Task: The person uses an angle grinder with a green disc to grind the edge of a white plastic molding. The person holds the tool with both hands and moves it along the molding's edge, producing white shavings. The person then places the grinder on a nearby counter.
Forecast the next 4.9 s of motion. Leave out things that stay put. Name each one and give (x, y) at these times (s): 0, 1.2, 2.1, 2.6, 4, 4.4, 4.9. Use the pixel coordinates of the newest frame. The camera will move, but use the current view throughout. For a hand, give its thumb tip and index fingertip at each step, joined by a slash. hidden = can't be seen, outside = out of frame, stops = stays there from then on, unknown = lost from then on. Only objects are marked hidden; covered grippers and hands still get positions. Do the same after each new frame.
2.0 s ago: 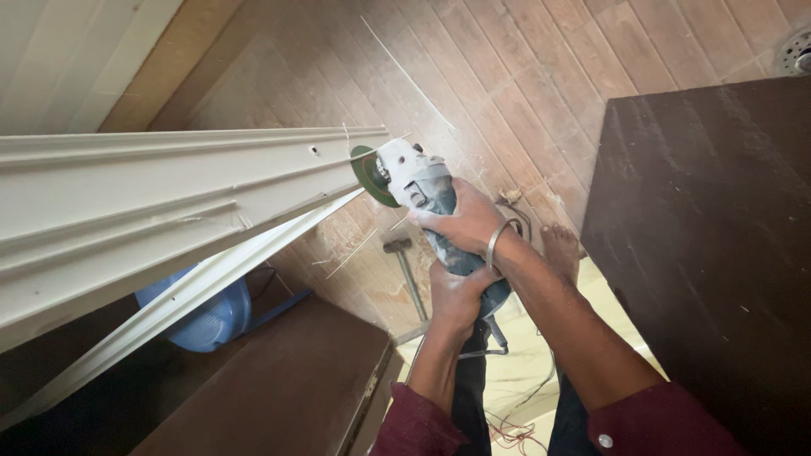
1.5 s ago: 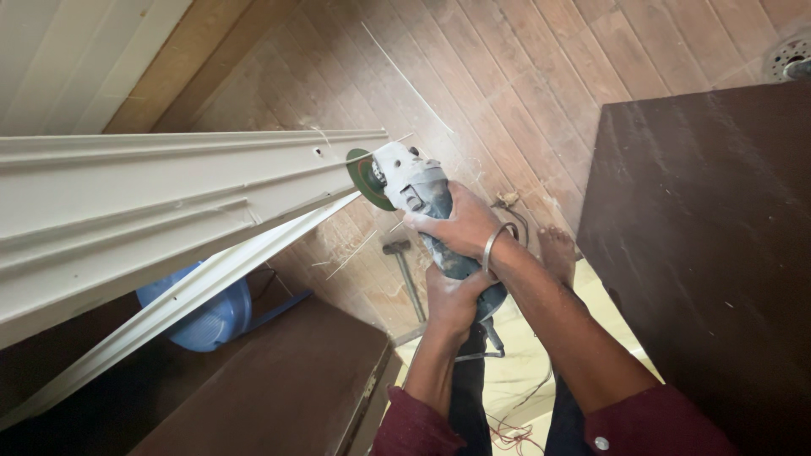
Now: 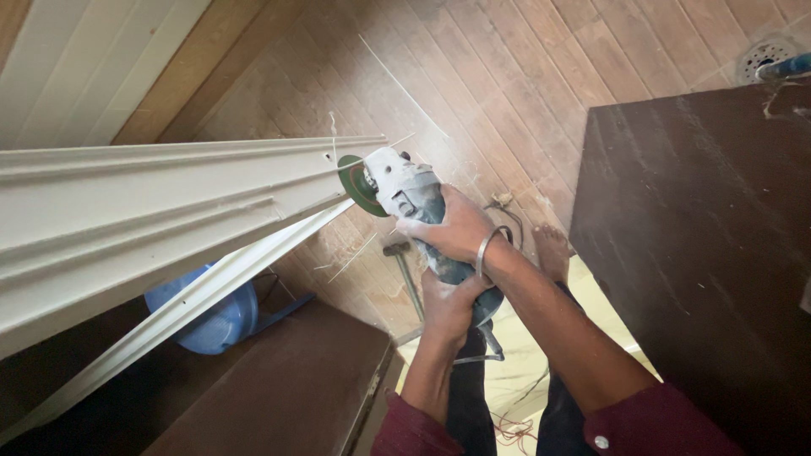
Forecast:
angle grinder with green disc: (421, 212) (417, 212) (410, 214) (405, 212) (395, 211) (391, 211) (407, 219)
left hand: (489, 275)/(477, 251) (488, 282)/(477, 260) (484, 287)/(473, 262) (482, 287)/(470, 262) (478, 293)/(464, 261) (473, 297)/(466, 271) (482, 310)/(477, 280)
right hand: (402, 226)/(421, 194) (397, 231)/(420, 199) (389, 234)/(415, 199) (384, 234)/(412, 194) (372, 236)/(404, 187) (367, 237)/(403, 190) (381, 243)/(412, 198)

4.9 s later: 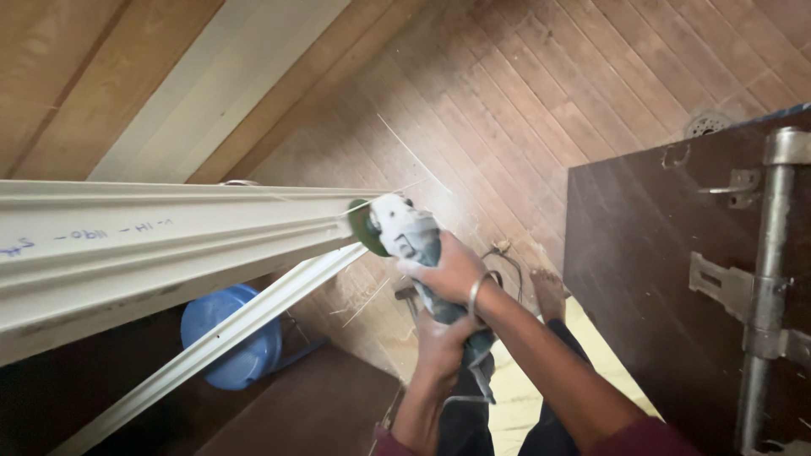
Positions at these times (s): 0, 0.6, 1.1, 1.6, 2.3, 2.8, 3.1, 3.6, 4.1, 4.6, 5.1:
angle grinder with green disc: (419, 248) (422, 246) (414, 241) (423, 239) (499, 244) (467, 236) (461, 225) (455, 228) (452, 228) stops
left hand: (480, 319)/(476, 297) (484, 326)/(476, 290) (475, 321)/(467, 282) (475, 307)/(470, 277) (533, 320)/(522, 296) (508, 267)/(503, 257) (506, 247)/(501, 241) (501, 248)/(494, 241) (498, 253)/(490, 246) stops
right hand: (399, 267)/(423, 235) (406, 269)/(448, 236) (397, 266)/(440, 230) (409, 259)/(451, 225) (486, 252)/(492, 235) (448, 237)/(453, 233) (443, 230)/(445, 226) (439, 236)/(441, 228) (437, 235)/(445, 225) stops

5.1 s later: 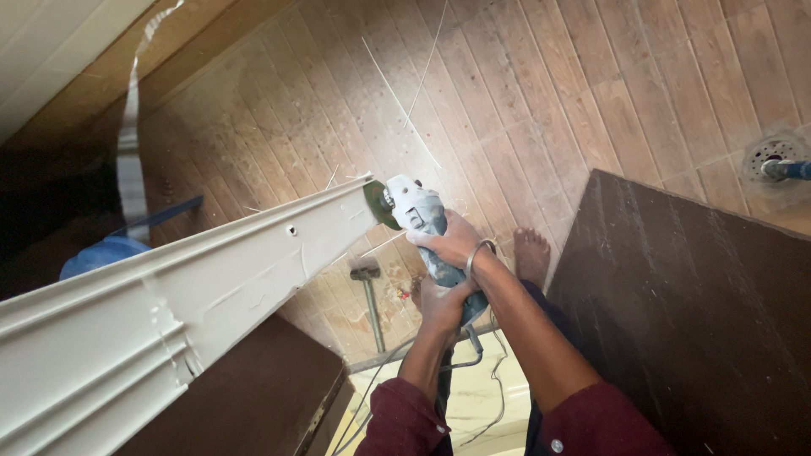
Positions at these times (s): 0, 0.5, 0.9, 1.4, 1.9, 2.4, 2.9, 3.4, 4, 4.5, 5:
angle grinder with green disc: (426, 227) (423, 228) (422, 229) (421, 230) (419, 231) (418, 232) (417, 234) (416, 236) (415, 237) stops
left hand: (479, 276)/(468, 262) (478, 282)/(470, 267) (477, 285)/(469, 268) (477, 287)/(471, 270) (477, 291)/(470, 273) (475, 292)/(467, 271) (477, 296)/(468, 275) (477, 301)/(467, 277) (478, 304)/(465, 275) (481, 311)/(459, 271) (478, 313)/(460, 279)
right hand: (404, 235)/(422, 216) (403, 237)/(415, 222) (403, 238)/(416, 221) (402, 239)/(417, 220) (400, 242)/(419, 221) (399, 243)/(419, 220) (399, 247)/(420, 224) (399, 251)/(420, 226) (398, 251)/(418, 228) (396, 256)/(413, 233) (393, 256)/(416, 230)

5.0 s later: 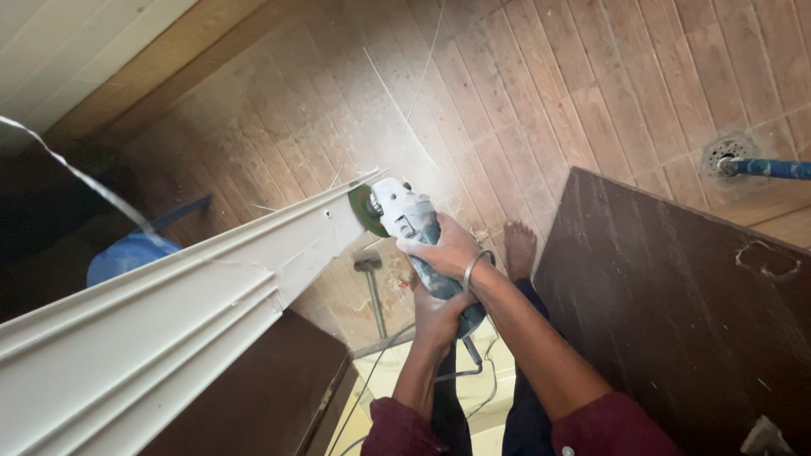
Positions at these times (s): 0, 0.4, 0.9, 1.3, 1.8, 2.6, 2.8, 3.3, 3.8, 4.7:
angle grinder with green disc: (417, 233) (417, 234) (416, 234) (414, 235) (412, 236) (410, 237) (411, 237) (407, 237) (406, 240) (400, 243)
left hand: (476, 292)/(459, 264) (475, 293)/(447, 259) (474, 297)/(448, 263) (476, 296)/(452, 262) (475, 300)/(447, 264) (475, 303)/(454, 269) (474, 303)/(453, 271) (473, 304)/(458, 274) (475, 309)/(459, 281) (472, 313)/(458, 285)
right hand: (401, 246)/(419, 223) (401, 247)/(419, 226) (399, 248)/(417, 226) (398, 248)/(415, 225) (395, 251)/(414, 225) (394, 252)/(413, 225) (393, 254)/(410, 227) (391, 255)/(404, 227) (391, 258)/(411, 230) (385, 262)/(402, 229)

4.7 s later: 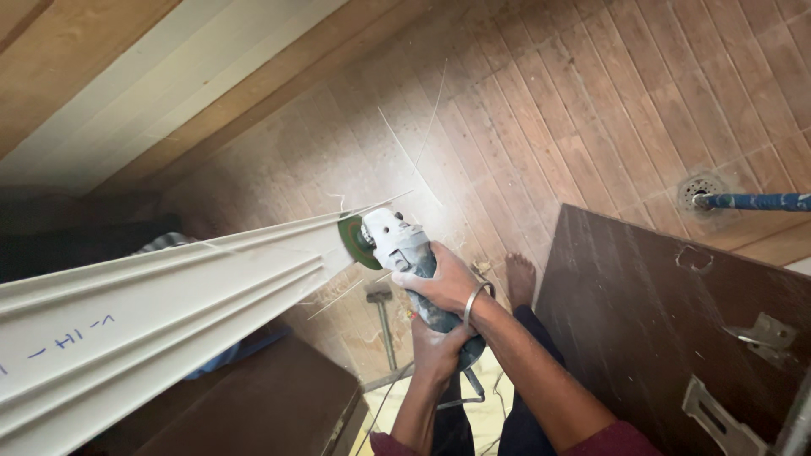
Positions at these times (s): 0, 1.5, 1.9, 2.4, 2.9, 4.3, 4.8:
left hand: (473, 321)/(461, 299) (473, 324)/(464, 304) (471, 324)/(462, 305) (474, 327)/(463, 304) (477, 321)/(464, 292) (459, 355)/(451, 299) (457, 351)/(455, 320)
right hand: (398, 278)/(411, 252) (391, 282)/(407, 247) (391, 282)/(405, 246) (391, 285)/(406, 246) (403, 273)/(426, 246) (384, 289)/(430, 258) (382, 287)/(421, 254)

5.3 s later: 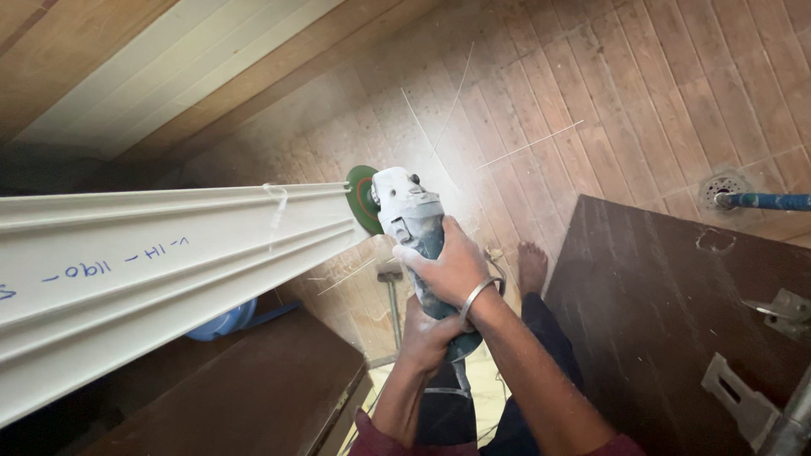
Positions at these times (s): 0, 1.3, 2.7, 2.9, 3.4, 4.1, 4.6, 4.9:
angle grinder with green disc: (418, 231) (425, 223) (433, 221) (440, 242) (435, 246) (430, 242) (427, 237) (423, 233)
left hand: (468, 322)/(468, 298) (471, 317)/(469, 283) (475, 301)/(475, 283) (489, 319)/(487, 301) (501, 314)/(494, 301) (498, 303)/(487, 284) (497, 305)/(490, 285) (491, 299)/(486, 282)
right hand: (400, 253)/(434, 227) (405, 248)/(447, 221) (412, 238)/(438, 216) (427, 263)/(441, 245) (420, 266)/(426, 239) (416, 260)/(421, 238) (413, 257)/(419, 238) (411, 252)/(418, 232)

